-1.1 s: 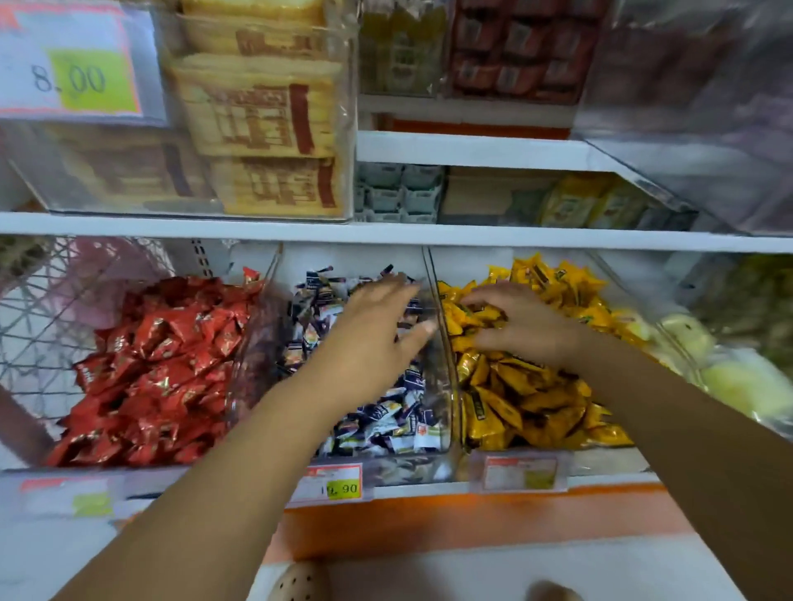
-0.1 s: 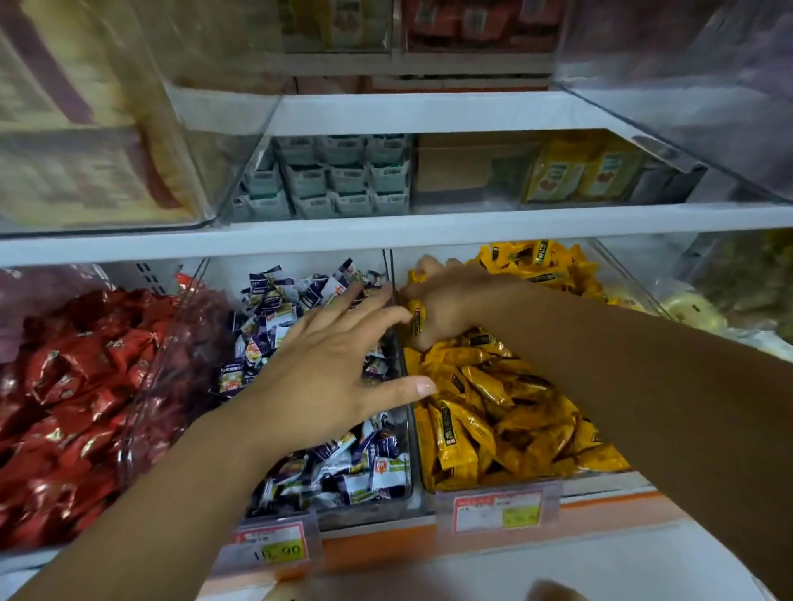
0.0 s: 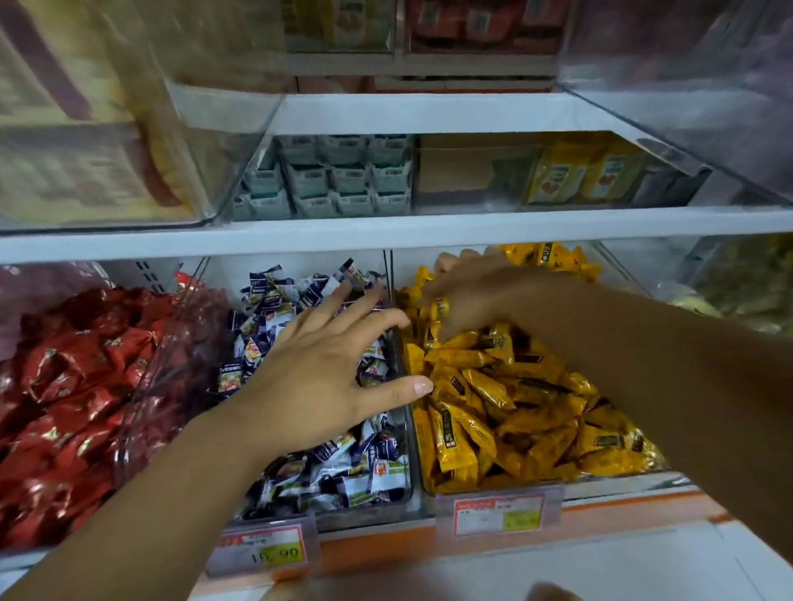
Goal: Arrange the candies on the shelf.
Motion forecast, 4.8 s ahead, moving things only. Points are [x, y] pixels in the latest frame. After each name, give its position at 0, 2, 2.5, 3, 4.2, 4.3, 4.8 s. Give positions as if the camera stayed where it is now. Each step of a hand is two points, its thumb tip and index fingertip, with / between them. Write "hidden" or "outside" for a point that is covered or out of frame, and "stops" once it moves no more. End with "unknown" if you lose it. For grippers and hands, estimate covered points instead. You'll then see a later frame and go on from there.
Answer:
pile of yellow-wrapped candies: [514, 372] [519, 378] [526, 374] [532, 369] [529, 369] [533, 376] [523, 369]
left hand: [427, 383]/[419, 312] [431, 387]/[420, 318] [426, 388]/[418, 323] [426, 395]/[424, 320] [434, 411]/[424, 308] stops
right hand: [429, 335]/[415, 302] [399, 375]/[401, 327] unknown

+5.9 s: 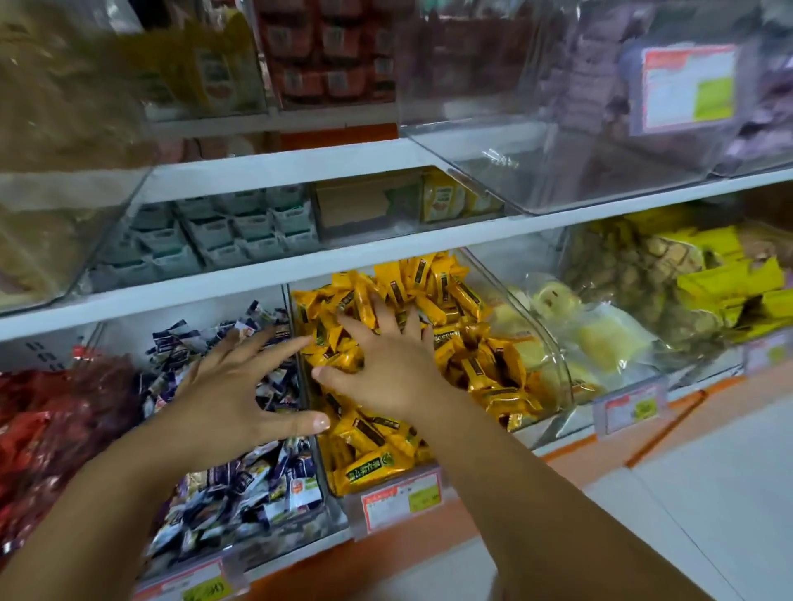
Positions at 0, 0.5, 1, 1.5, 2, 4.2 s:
pile of yellow-wrapped candies: [415, 359] [391, 367] [409, 361] [394, 374] [406, 375] [398, 370]
left hand: [324, 424]/[318, 330] [353, 365]/[338, 305] [370, 326]/[363, 285] [369, 342]/[363, 305] [356, 309]/[349, 277] [357, 293]/[342, 265]
right hand: [315, 369]/[334, 311] [415, 314]/[430, 283] [371, 368]/[357, 311] [405, 291]/[433, 261] [367, 326]/[375, 290] [417, 332]/[436, 293]

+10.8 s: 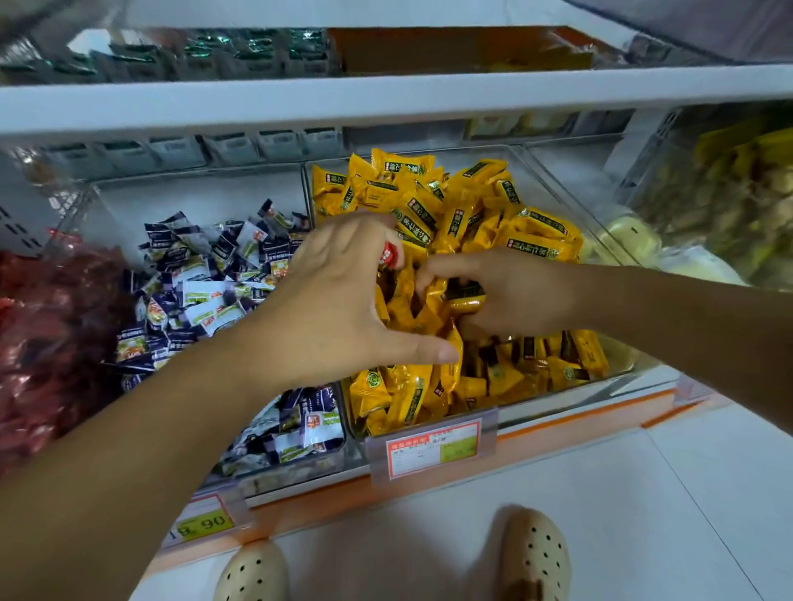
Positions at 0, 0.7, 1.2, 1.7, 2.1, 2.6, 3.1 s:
small red-wrapped candy: [390, 255] [375, 242] [342, 255] [342, 261] [340, 262] [354, 241] [394, 246]
left hand: [459, 359]/[410, 264] [417, 315]/[399, 250] [354, 317]/[367, 264] [352, 310]/[363, 266] [342, 313]/[360, 269] [375, 276]/[377, 252] [407, 245]/[433, 243]
right hand: [453, 335]/[411, 294] [449, 273]/[413, 223] unknown

